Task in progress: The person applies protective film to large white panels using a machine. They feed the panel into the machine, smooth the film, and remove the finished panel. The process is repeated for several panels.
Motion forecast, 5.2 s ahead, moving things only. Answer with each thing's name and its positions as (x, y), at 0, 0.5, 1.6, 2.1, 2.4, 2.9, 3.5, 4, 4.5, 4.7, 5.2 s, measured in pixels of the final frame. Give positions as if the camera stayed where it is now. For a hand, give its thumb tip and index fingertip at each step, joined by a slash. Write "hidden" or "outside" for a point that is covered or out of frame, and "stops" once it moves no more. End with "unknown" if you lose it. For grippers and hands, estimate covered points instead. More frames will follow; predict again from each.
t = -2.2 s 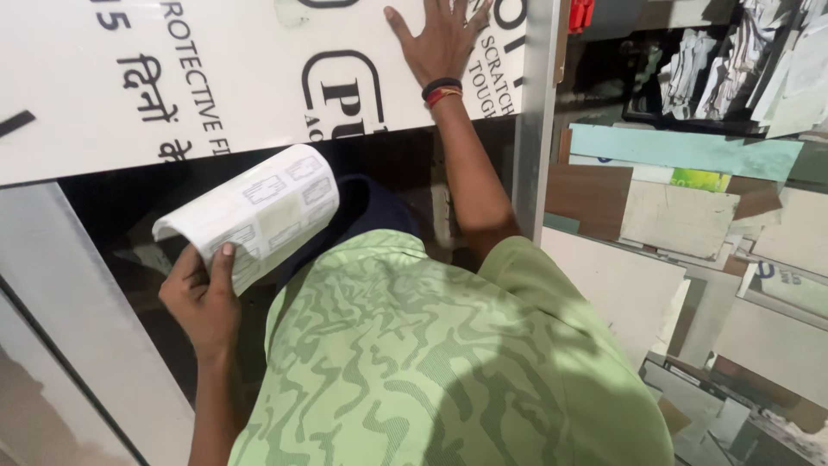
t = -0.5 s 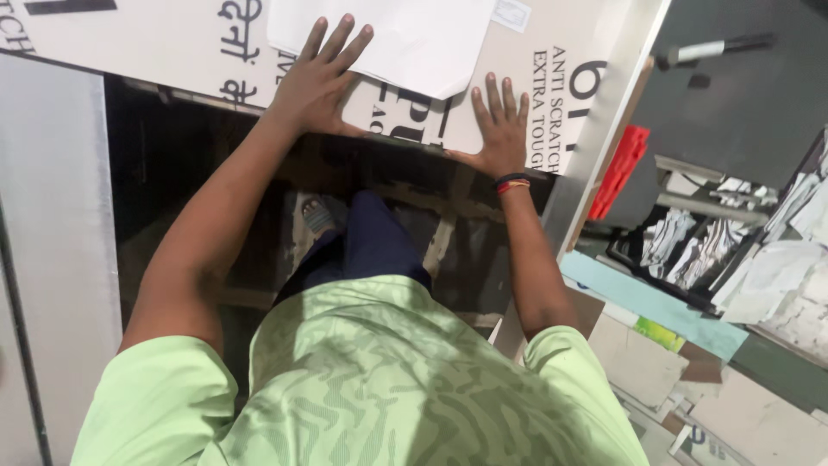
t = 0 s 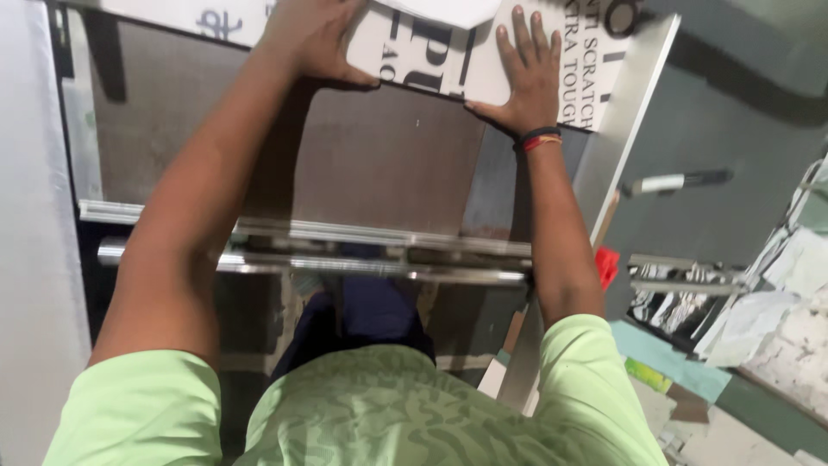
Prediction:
large white panel with printed film: (375, 32) (435, 123) hidden hidden hidden hidden hidden hidden hidden hidden hidden

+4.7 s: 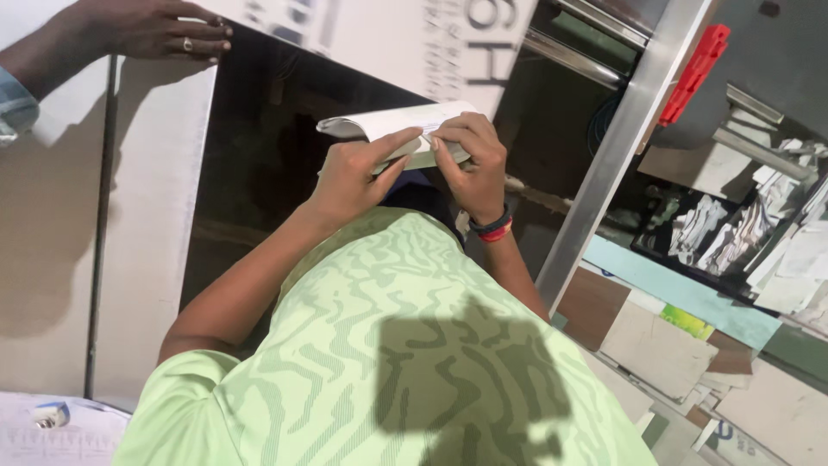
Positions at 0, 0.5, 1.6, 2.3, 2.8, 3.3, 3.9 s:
bunch of white label sheets: (395, 131) (439, 118) (407, 15) (429, 20) (445, 20) (432, 39) outside
small printed label sticker: hidden (497, 122) hidden hidden outside outside hidden
left hand: (406, 161)/(417, 127) (427, 144)/(438, 122) (393, 41)/(389, 18) (415, 45)/(411, 24) (431, 46)/(430, 25) (422, 64)/(422, 40) outside
right hand: (436, 140)/(437, 133) (523, 119)/(511, 120) unknown

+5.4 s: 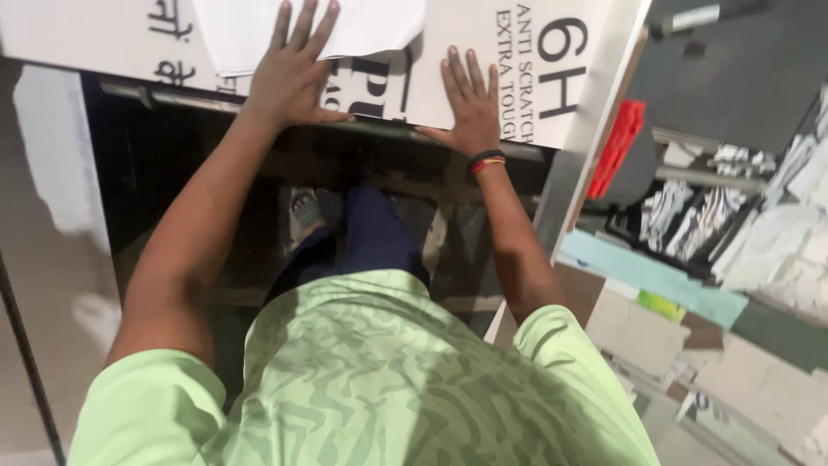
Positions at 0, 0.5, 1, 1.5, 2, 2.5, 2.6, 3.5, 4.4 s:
bunch of white label sheets: (310, 23) outside outside outside outside (190, 147) (185, 163) (243, 299) (278, 403)
large white panel with printed film: (336, 58) outside hidden hidden hidden hidden hidden hidden hidden
aluminium rip fence with red block: (582, 142) (582, 142) (582, 142) (582, 142) (582, 142) (582, 142) (582, 142) (582, 142) (524, 292)
right hand: (406, 125)/(440, 46) outside outside outside (533, 61)/(598, 32) (552, 36)/(605, 2) (550, 21)/(608, 2) (473, 302)/(478, 300) (484, 348)/(528, 338)

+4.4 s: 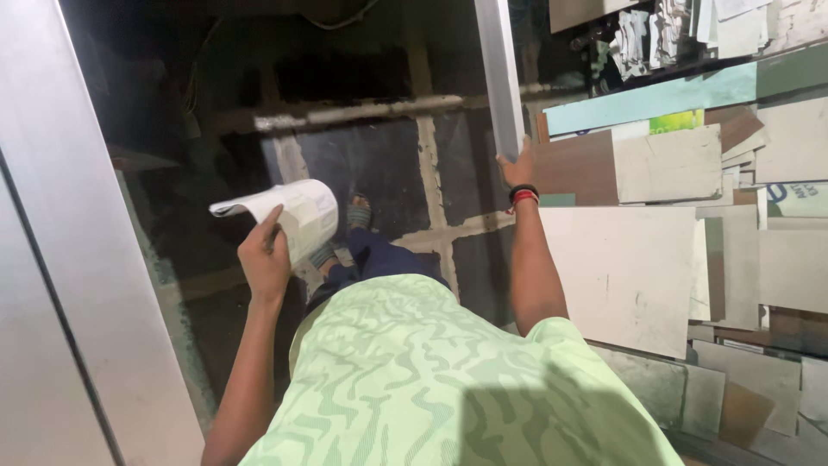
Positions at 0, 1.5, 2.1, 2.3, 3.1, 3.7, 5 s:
bunch of white label sheets: (285, 216) (486, 84) (467, 48) (458, 35) outside outside outside
aluminium rip fence with red block: (495, 52) (456, 31) outside outside outside stops
left hand: (279, 228)/(278, 201) (528, 93)/(507, 92) (512, 42)/(482, 53) (502, 22)/(478, 42) outside outside outside
right hand: (489, 144)/(527, 115) (616, 178)/(613, 174) (616, 10)/(611, 2) outside outside outside outside

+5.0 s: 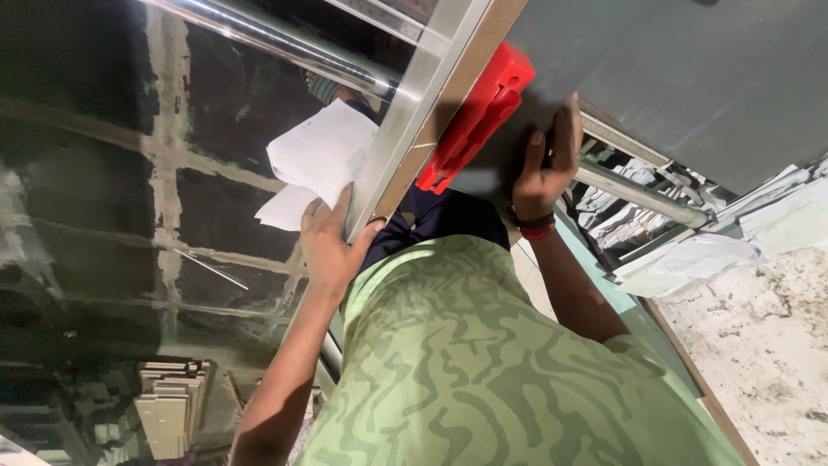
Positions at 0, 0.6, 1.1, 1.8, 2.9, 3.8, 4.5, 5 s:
bunch of white label sheets: (317, 162) (317, 165) (317, 165) (316, 161) (316, 164) (316, 166) (311, 163) (290, 171)
aluminium rip fence with red block: (436, 97) (436, 97) (435, 97) (436, 96) (433, 95) (432, 94) (423, 60) (422, 63)
left hand: (383, 223)/(347, 185) (383, 224)/(346, 185) (384, 221)/(346, 184) (381, 219)/(347, 184) (382, 220)/(345, 183) (382, 216)/(345, 182) (378, 180)/(346, 159) (342, 174)/(338, 150)
right hand: (540, 134)/(564, 101) (540, 134)/(554, 115) (542, 133)/(554, 111) (542, 132)/(557, 110) (539, 129)/(546, 115) (535, 127)/(547, 104) (528, 81)/(545, 57) (529, 79)/(556, 44)

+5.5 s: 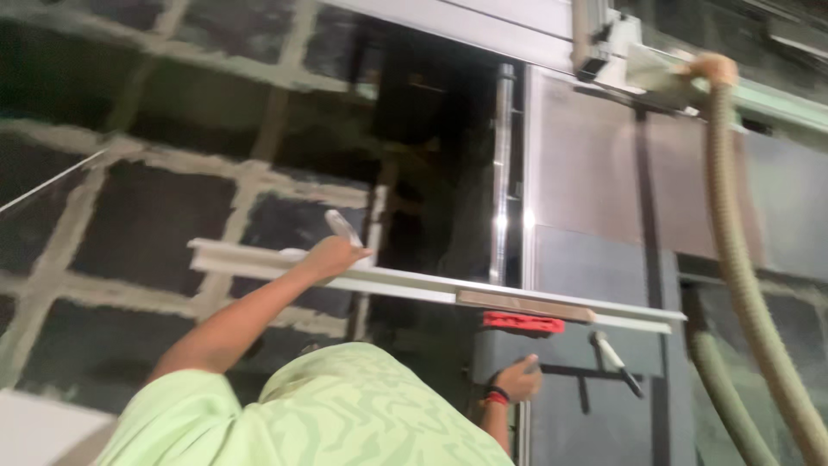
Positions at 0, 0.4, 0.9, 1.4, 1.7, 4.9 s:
bunch of white label sheets: (339, 233) (331, 241) (338, 242) (360, 231) (354, 225) hidden
left hand: (374, 252)/(349, 261) (379, 261)/(352, 270) (377, 258)/(358, 264) (366, 263)/(371, 235) (363, 262)/(366, 233) unknown

